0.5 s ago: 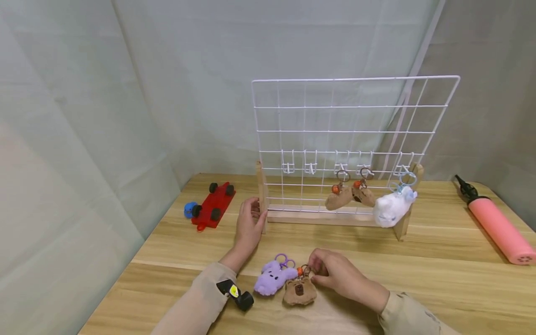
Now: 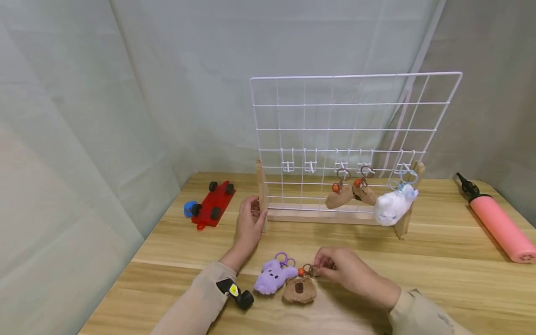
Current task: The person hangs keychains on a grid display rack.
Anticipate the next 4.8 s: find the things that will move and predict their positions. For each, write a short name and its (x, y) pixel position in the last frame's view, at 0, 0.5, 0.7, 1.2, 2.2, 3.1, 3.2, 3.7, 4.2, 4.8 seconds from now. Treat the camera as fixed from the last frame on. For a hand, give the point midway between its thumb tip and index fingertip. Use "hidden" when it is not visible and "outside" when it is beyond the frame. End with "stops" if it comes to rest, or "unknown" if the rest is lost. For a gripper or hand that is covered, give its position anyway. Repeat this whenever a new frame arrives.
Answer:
brown plush capybara keychain: (299, 288) (305, 286) (310, 283) (335, 262) (323, 222) (316, 197) (312, 197) stops
right hand: (308, 271) (315, 262) (319, 258) (328, 242) (319, 198) (308, 172) (307, 172) (306, 171) (307, 167) (307, 183)

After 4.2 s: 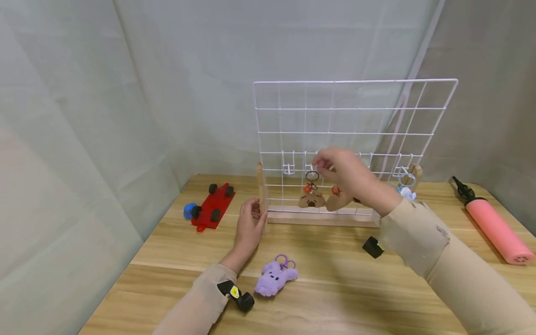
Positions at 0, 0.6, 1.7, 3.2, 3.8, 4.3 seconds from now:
right hand: (308, 169) (309, 184) (282, 243) (272, 261) stops

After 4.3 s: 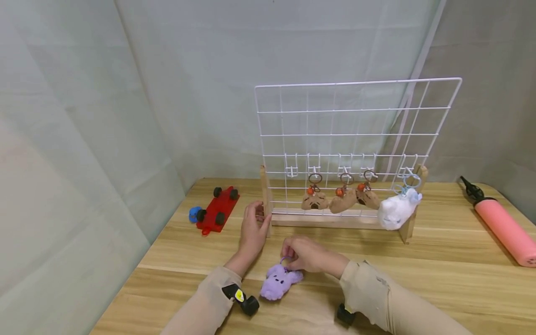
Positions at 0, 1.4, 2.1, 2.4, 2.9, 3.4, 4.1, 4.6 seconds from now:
purple plush keychain: (279, 281) (290, 271) (294, 230) (290, 214) (294, 198) stops
right hand: (276, 263) (287, 245) (287, 208) (285, 190) (285, 173) stops

